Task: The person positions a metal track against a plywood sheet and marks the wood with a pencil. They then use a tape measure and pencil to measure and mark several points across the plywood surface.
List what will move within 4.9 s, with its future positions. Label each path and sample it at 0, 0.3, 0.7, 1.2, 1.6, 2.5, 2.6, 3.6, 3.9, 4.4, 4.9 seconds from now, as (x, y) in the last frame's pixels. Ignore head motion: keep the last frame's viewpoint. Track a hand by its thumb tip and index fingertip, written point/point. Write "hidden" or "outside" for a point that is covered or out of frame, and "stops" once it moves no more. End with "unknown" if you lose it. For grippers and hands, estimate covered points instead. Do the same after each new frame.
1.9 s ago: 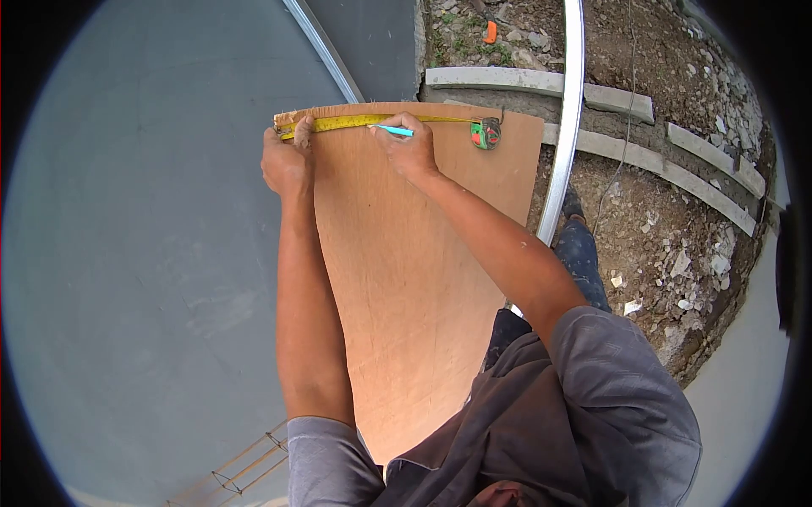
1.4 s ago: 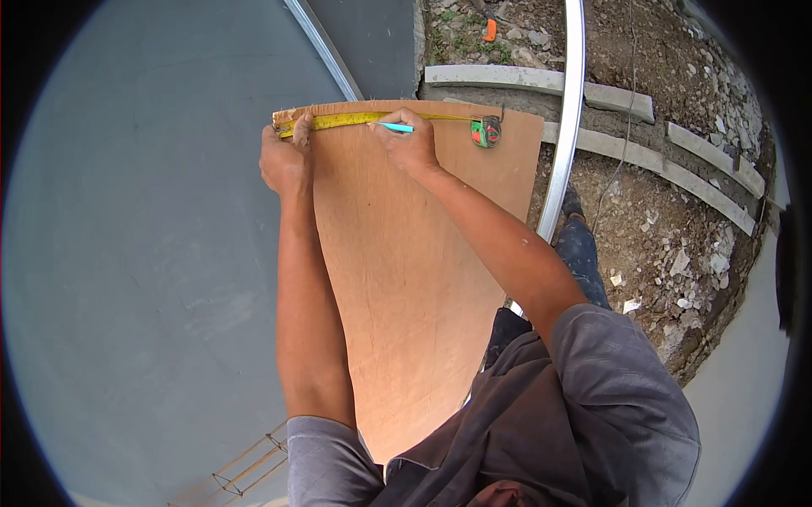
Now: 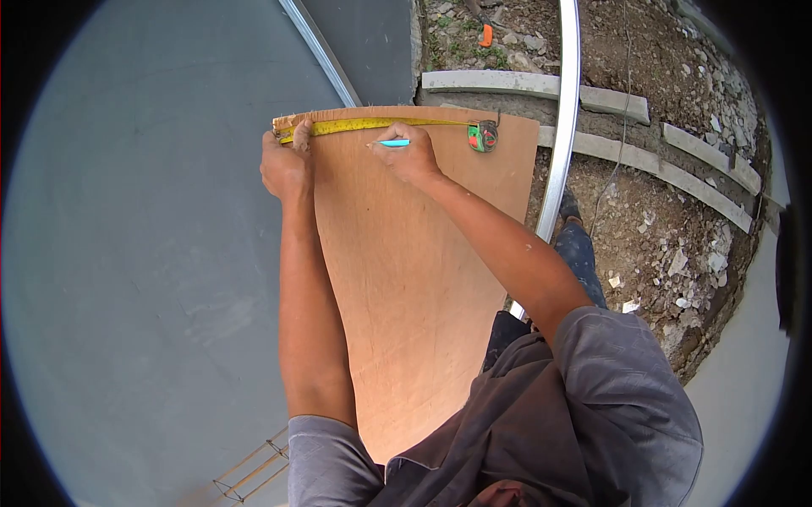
green tape measure with yellow blade: (482, 136) (482, 136) (482, 135) (481, 135) (481, 136) (433, 148) (414, 167) (462, 488) (449, 489) (418, 481) (426, 452)
light blue pencil: (392, 143) (399, 133) (398, 133) (397, 132) (398, 133) (519, 153) (548, 169) (529, 313) (511, 341) (485, 376) (525, 402)
left hand: (308, 121)/(287, 140) (309, 122)/(287, 140) (310, 121)/(288, 141) (309, 121)/(288, 142) (309, 121)/(288, 141) (287, 156)/(287, 157) (321, 196)/(324, 198) (430, 483)/(427, 478) (411, 485)/(409, 482) (368, 480)/(366, 476) (357, 433)/(354, 429)
right hand: (373, 143)/(384, 144) (377, 135)/(386, 136) (378, 134)/(387, 136) (378, 134)/(387, 135) (378, 136)/(387, 139) (494, 161)/(499, 161) (528, 177)/(533, 178) (523, 320)/(526, 318) (549, 332)/(552, 329) (480, 380)/(484, 378) (513, 398)/(517, 398)

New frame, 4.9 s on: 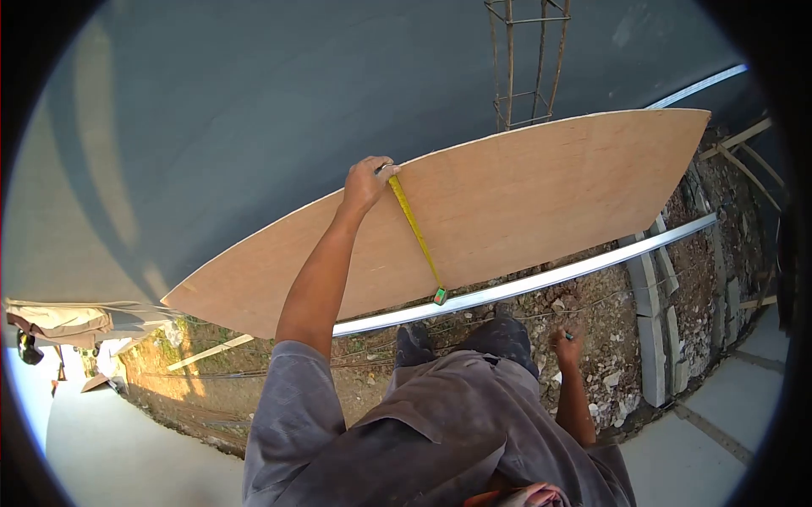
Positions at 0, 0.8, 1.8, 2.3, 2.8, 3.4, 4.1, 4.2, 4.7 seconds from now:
green tape measure with yellow blade: (440, 297) (420, 222) (452, 303) (449, 302) (448, 302) (424, 311) (414, 349) (415, 359) (442, 398)
light blue pencil: (570, 336) (443, 250) (406, 229) (405, 231) (401, 234) (439, 318) (477, 404) (479, 392) (476, 406)
left hand: (396, 168)/(388, 160) (403, 179)/(384, 175) (403, 176)/(385, 168) (403, 177)/(384, 170) (403, 175)/(385, 171) (389, 175)/(387, 165) (412, 293)/(411, 288) (418, 297)/(416, 292) (439, 305)/(442, 294)
right hand: (558, 325)/(555, 330) (435, 240)/(429, 241) (407, 222)/(406, 217) (404, 222)/(404, 217) (400, 227)/(400, 222) (438, 451)/(436, 449) (477, 396)/(478, 391) (479, 386)/(479, 381) (475, 399)/(472, 395)

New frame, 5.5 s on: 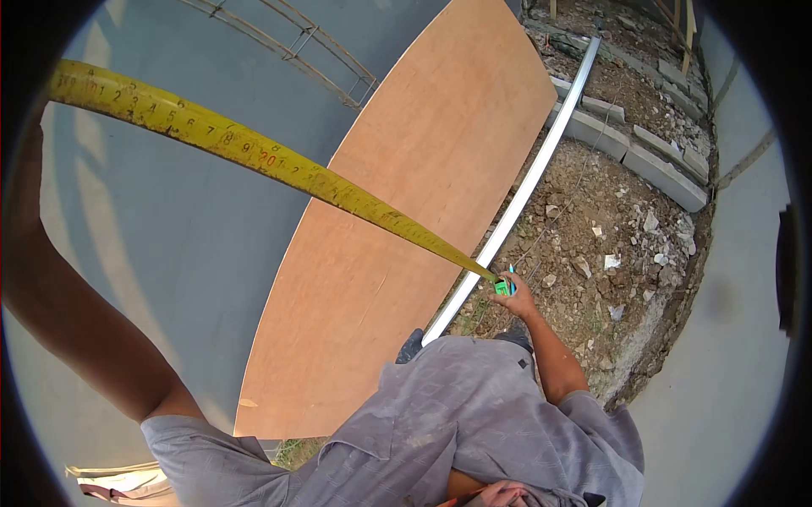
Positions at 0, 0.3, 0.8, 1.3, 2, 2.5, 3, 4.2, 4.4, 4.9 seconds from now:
green tape measure with yellow blade: (502, 288) (505, 306) (494, 361) (432, 427) (316, 477) (283, 447) (281, 427) (301, 429) stops
light blue pencil: (513, 281) (513, 301) (506, 339) (452, 389) (344, 436) (304, 423) (332, 415) (281, 409) stops
right hand: (490, 300)/(501, 277) (497, 321)/(504, 299) (495, 349)/(503, 350) (443, 402)/(453, 393) (339, 446)/(345, 439) (300, 432)/(303, 425) (334, 426)/(328, 410) (279, 412)/(280, 407) stops

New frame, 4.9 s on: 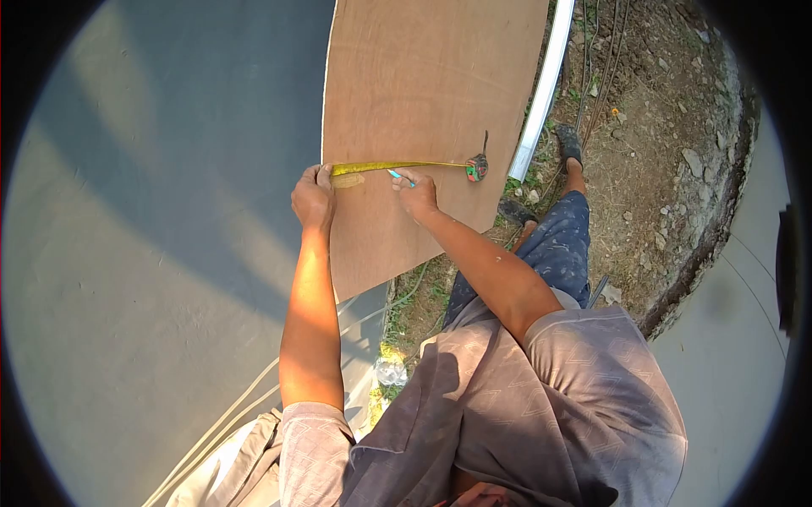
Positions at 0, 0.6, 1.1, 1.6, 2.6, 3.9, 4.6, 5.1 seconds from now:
green tape measure with yellow blade: (477, 169) (474, 165) (469, 164) (475, 173) (558, 318) (732, 146) hidden hidden
light blue pencil: (401, 177) (400, 176) (399, 179) (394, 184) (570, 165) hidden hidden hidden
right hand: (398, 180)/(396, 172) (396, 180)/(396, 171) (395, 186)/(395, 175) (391, 191)/(392, 178) (555, 190)/(559, 150) (729, 159)/(726, 164) unknown

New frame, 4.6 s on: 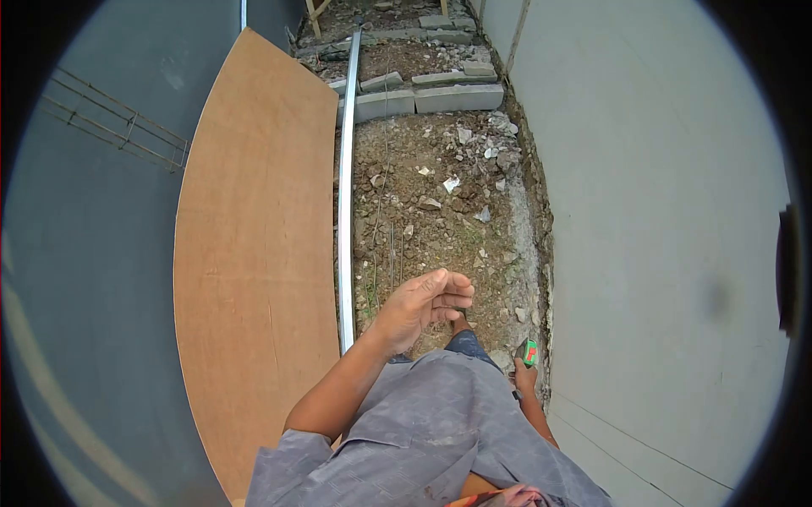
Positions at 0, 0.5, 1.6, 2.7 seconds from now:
green tape measure with yellow blade: (530, 352) (441, 199) (394, 59) (422, 82)
light blue pencil: hidden (445, 182) (404, 54) hidden
left hand: (436, 272)/(467, 287) (425, 181)/(436, 186) (380, 59)/(397, 66) (400, 99)/(383, 122)
right hand: (515, 359)/(515, 363) (447, 209)/(446, 192) (398, 57)/(395, 56) (423, 83)/(427, 81)

